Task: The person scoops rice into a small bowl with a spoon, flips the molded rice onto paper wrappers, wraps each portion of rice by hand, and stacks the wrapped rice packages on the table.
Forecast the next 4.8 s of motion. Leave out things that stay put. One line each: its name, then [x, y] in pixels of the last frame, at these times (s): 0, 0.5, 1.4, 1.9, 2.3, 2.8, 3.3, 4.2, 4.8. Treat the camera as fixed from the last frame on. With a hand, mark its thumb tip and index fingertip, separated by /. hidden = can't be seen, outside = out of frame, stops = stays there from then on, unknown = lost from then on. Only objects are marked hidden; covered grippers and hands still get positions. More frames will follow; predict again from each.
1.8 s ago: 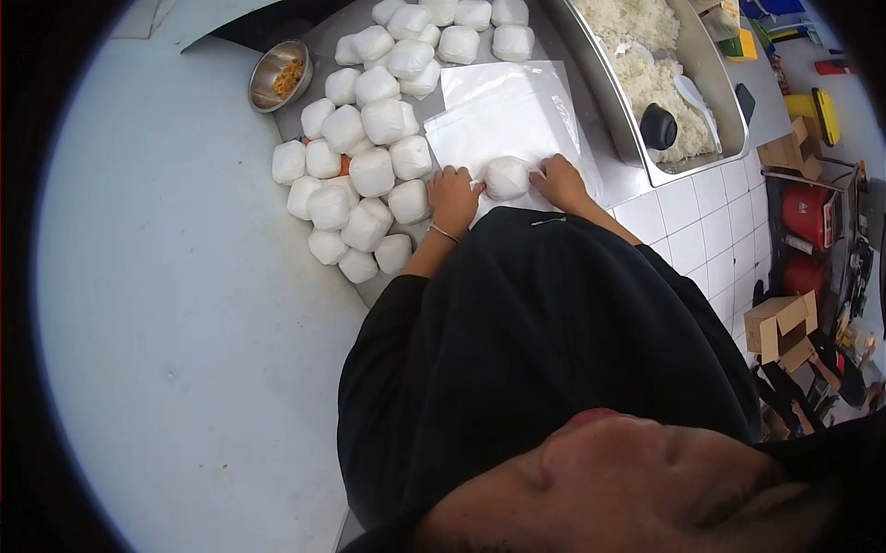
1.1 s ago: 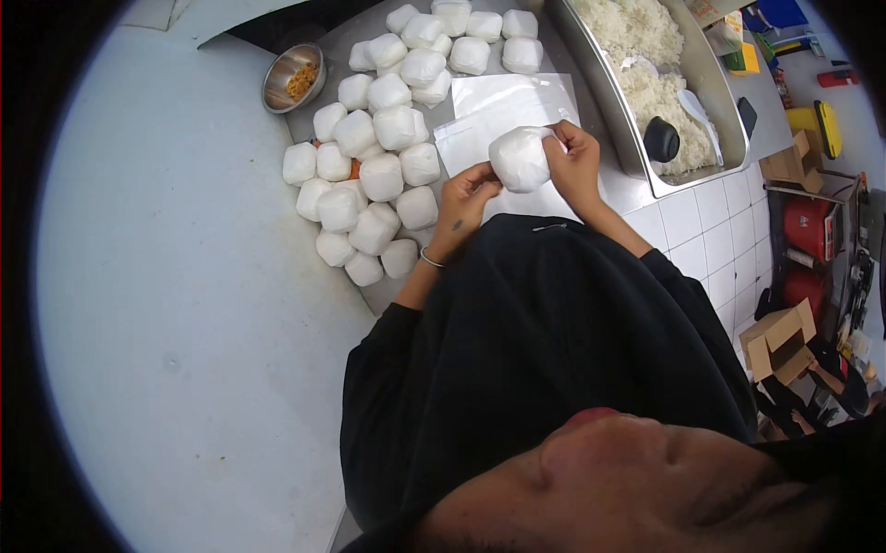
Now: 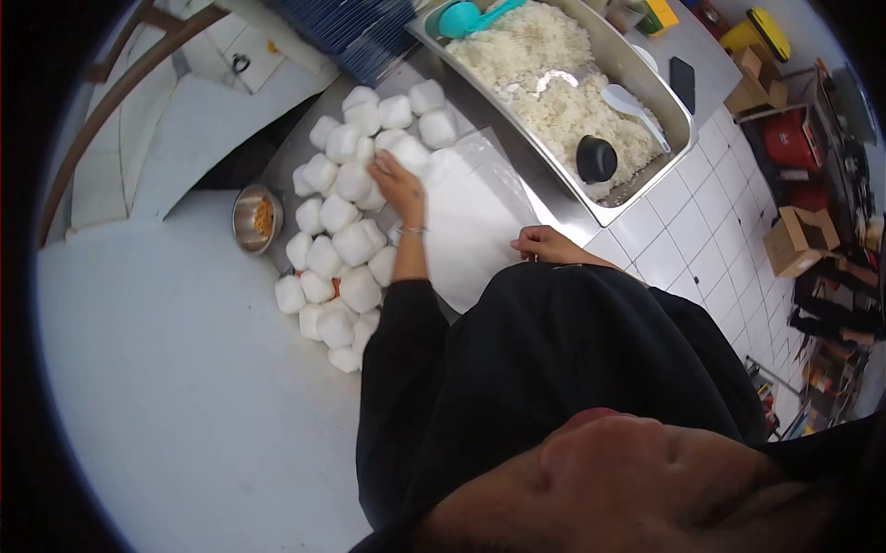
paper-wrapped rice package: [407, 155] [362, 133] [365, 151] stops
small black bowl: [595, 159] [595, 159] [565, 118] [563, 113] [545, 110] [585, 117] [576, 123] [578, 119] [595, 128]
white plastic rice spoon: [631, 109] [632, 107] [600, 147] [586, 159] [604, 149] [609, 119] [610, 117] [618, 123] [607, 140]
left hand: [384, 153]/[382, 157] [391, 100]/[371, 101] [585, 122]/[544, 96] [587, 119]/[542, 94] [552, 106]/[521, 92] [571, 85]/[585, 112] [554, 89]/[592, 114] [565, 98]/[576, 95] [598, 109]/[596, 94]
right hand: [510, 244]/[523, 254] [661, 139]/[665, 126] [632, 138]/[628, 135] [602, 158]/[601, 150] [618, 143]/[619, 139] [644, 140]/[647, 126] [665, 134]/[652, 117] [658, 133]/[646, 131] [659, 150]/[639, 157]

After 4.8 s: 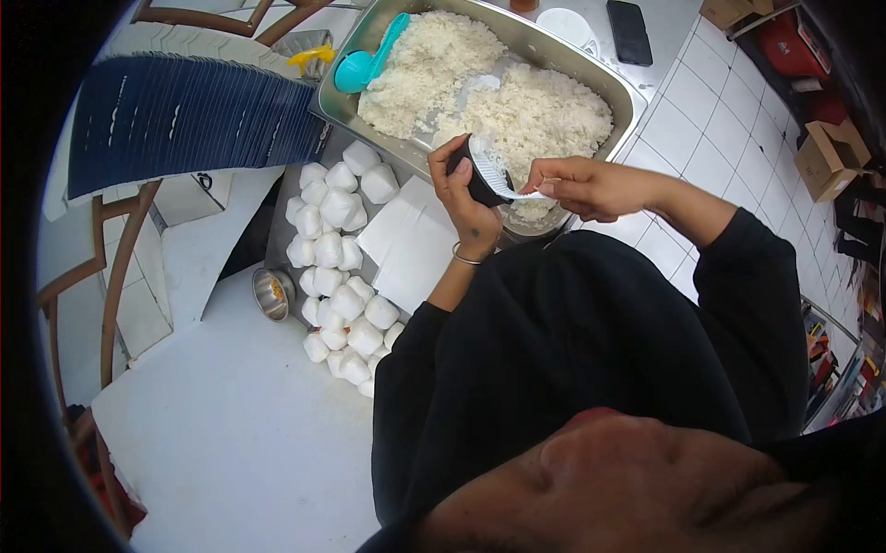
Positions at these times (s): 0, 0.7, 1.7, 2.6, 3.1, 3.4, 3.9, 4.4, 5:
small black bowl: [479, 171] [466, 180] [443, 292] [437, 215] stops
white plastic rice spoon: [498, 177] [529, 150] [540, 156] stops
white paper wrapper: [414, 259] [414, 259] [414, 259] [414, 259] [414, 259] [414, 259] [414, 259] [414, 259] [429, 306]
left hand: [460, 163]/[461, 138] [413, 187]/[437, 156] [467, 339]/[460, 333] [466, 332]/[441, 313] [475, 345]/[474, 338] [471, 340]/[467, 338] [475, 328]/[452, 315] [488, 340]/[482, 331] [467, 336]/[461, 333]
right hand: [541, 185]/[526, 197] [526, 150]/[533, 134] [449, 313]/[419, 297] [490, 310]/[470, 291] [511, 305]/[494, 298] [501, 318]/[484, 308] [492, 318]/[480, 310] [499, 327]/[482, 323] [488, 317]/[485, 313]

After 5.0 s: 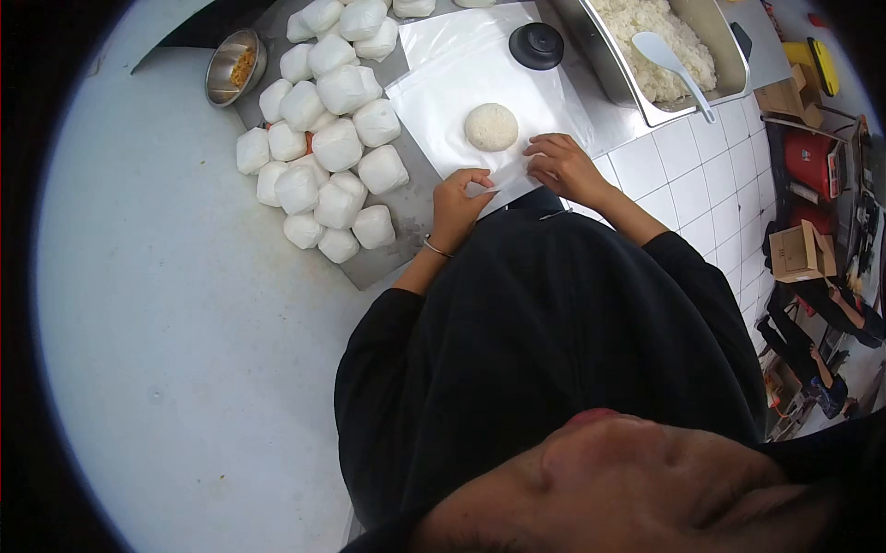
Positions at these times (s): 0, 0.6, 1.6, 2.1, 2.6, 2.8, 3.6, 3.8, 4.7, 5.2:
left hand: [493, 190]/[486, 183] [478, 187]/[478, 176] [440, 142]/[437, 161] [425, 135]/[419, 124] [488, 156]/[498, 136] [481, 145]/[485, 120] [444, 113]/[449, 101] [442, 111]/[444, 100] [488, 173]/[490, 153] [483, 182]/[487, 166]
right hand: [534, 175]/[534, 169] [551, 160]/[540, 142] [548, 124]/[560, 134] [527, 105]/[523, 75] [518, 82]/[520, 58] [520, 71]/[525, 46] [509, 78]/[491, 49] [495, 96]/[470, 80] [495, 147]/[482, 126] [506, 163]/[487, 136]

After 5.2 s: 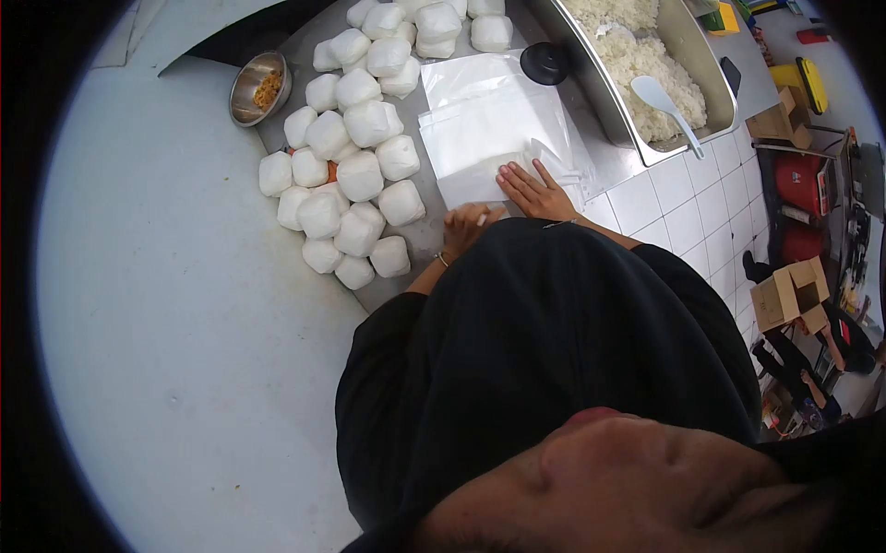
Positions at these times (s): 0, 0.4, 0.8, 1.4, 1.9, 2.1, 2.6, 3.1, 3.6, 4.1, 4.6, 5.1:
molded rice portion: [504, 171] [502, 174] [502, 170] [504, 176] [505, 174] [504, 172] [502, 173] [504, 177] [502, 175] [514, 174] [472, 172] [473, 170]
white paper wrapper: [500, 174] [502, 177] [505, 171] [502, 176] [503, 175] [502, 173] [501, 174] [503, 178] [501, 176] [514, 174] [473, 171] [474, 169]
left hand: [495, 218]/[500, 203] [507, 212]/[506, 186] [509, 215]/[508, 182] [486, 213]/[486, 184] [474, 196]/[478, 182] [471, 191]/[473, 186] [476, 175]/[468, 157] [470, 193]/[479, 186] [479, 186]/[469, 186] [502, 193]/[488, 176] [483, 174]/[484, 167] [469, 161]/[479, 159]
right hand: [516, 201]/[500, 176] [543, 161]/[553, 149] [564, 140]/[563, 153] [533, 205]/[527, 173] [545, 186]/[537, 173] [547, 182]/[540, 173] [533, 171]/[533, 151] [542, 195]/[533, 184] [535, 171]/[545, 175] [514, 140]/[536, 154] [490, 158]/[502, 163] [466, 183]/[485, 190]

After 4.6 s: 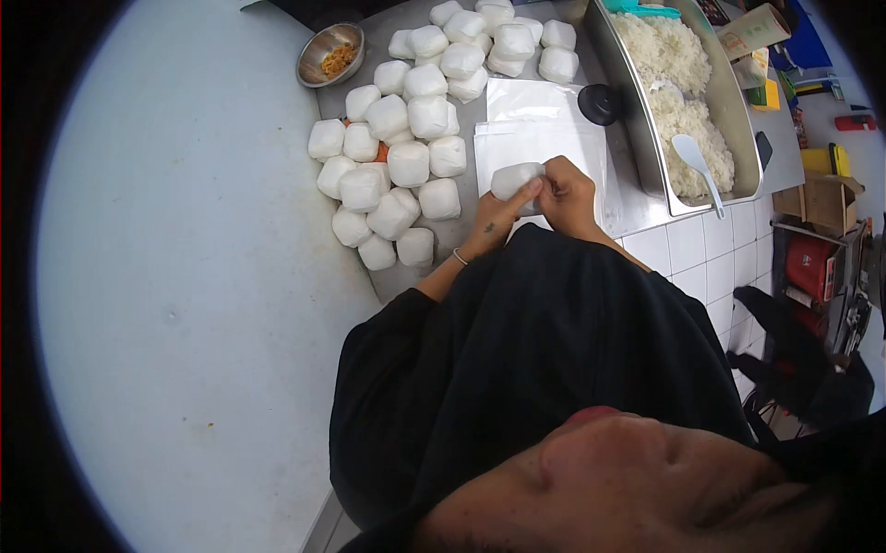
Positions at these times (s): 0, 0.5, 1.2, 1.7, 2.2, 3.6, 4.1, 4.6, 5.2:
small black bowl: [599, 104] [599, 104] [599, 104] [599, 104] [593, 76] [692, 124] [686, 124] [693, 131] [679, 125]
white plastic rice spoon: [695, 162] [695, 162] [695, 162] [696, 160] [715, 144] [715, 131] [707, 137] [699, 148] [710, 157]
molded rice portion: [516, 185] [517, 184] [369, 147] [428, 117] stops
white paper wrapper: [516, 185] [517, 184] [369, 147] [428, 117] stops
left hand: [532, 187]/[530, 182] [524, 171]/[530, 173] [358, 129]/[349, 135] [606, 120]/[612, 86] [625, 80]/[589, 64] [696, 93]/[700, 126] [694, 91]/[698, 128] [704, 95]/[712, 135] [682, 93]/[693, 126]
right hand: [540, 174]/[550, 181] [509, 194]/[523, 204] [551, 201]/[564, 211] [709, 176]/[715, 181] [735, 158]/[734, 157] [728, 158]/[726, 151] [726, 178]/[724, 161] [725, 168]/[722, 176] [737, 163]/[725, 185]

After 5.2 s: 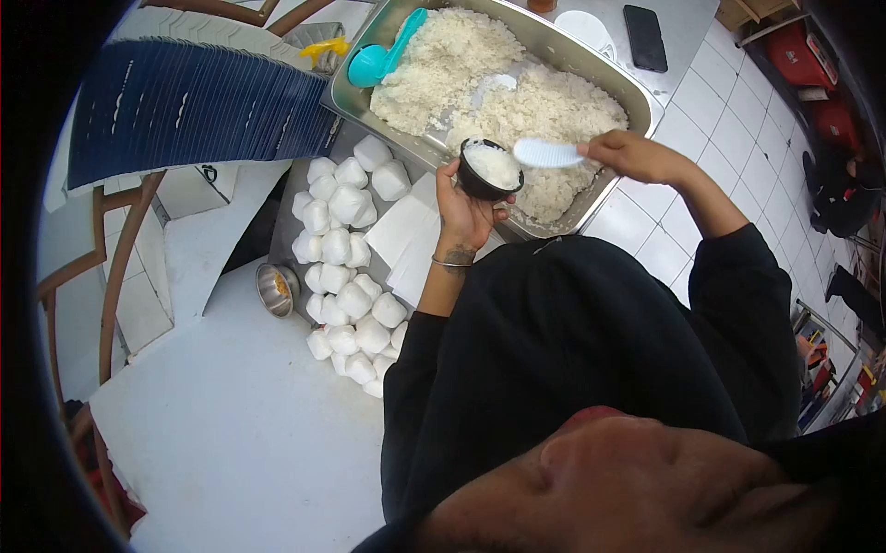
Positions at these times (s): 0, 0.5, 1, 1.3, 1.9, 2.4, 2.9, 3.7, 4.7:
small black bowl: [489, 170] [501, 174] [496, 172] [473, 181] [490, 272] [438, 259] [437, 260] [463, 217] [463, 217]
white plastic rice spoon: [554, 153] [530, 112] [507, 179] [552, 101] [548, 127] stops
molded rice portion: [491, 165] [503, 170] [497, 168] [475, 173] [504, 256] [475, 254] [450, 253] stops
white paper wrapper: [415, 260] [415, 260] [415, 260] [415, 260] [453, 280] [441, 265] stops
left hand: [450, 156]/[500, 158] [456, 160]/[498, 149] [451, 161]/[475, 138] [425, 183]/[460, 154] [454, 296]/[431, 281] [417, 290]/[390, 277] [460, 322]/[455, 314] [468, 315]/[439, 292] [458, 320]/[455, 315]
right hand: [575, 148]/[592, 167] [563, 128]/[567, 142] [529, 198]/[535, 214] [582, 130]/[583, 141] [488, 246]/[463, 269] [424, 275]/[422, 238] [435, 282]/[421, 249] [491, 304]/[473, 280] [480, 306]/[475, 299]

